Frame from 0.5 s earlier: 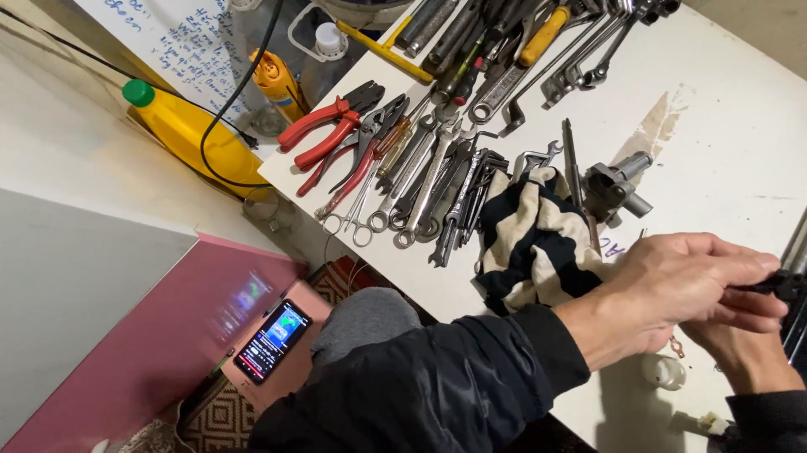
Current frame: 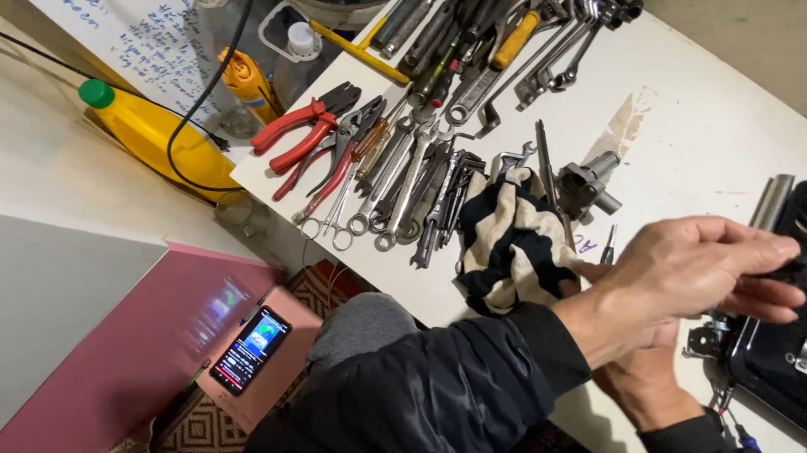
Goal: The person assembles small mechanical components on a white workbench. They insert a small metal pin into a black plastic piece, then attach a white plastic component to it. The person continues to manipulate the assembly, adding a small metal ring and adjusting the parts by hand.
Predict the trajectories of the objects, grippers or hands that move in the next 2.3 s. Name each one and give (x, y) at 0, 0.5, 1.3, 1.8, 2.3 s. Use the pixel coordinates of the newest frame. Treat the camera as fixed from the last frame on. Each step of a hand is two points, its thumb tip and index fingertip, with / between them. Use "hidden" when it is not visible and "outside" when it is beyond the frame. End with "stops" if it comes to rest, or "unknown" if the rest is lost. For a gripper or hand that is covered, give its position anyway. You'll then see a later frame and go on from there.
black and cream striped cloth: (514, 242) (501, 244) (658, 155) (566, 177) (614, 213)
left hand: (791, 254)/(789, 254) outside (686, 78)/(693, 72) (670, 81)/(656, 74) (671, 76)/(652, 80)
right hand: (564, 289)/(608, 247) (514, 256)/(527, 229) (768, 139)/outside (585, 163)/(606, 130) (552, 409)/(556, 389)

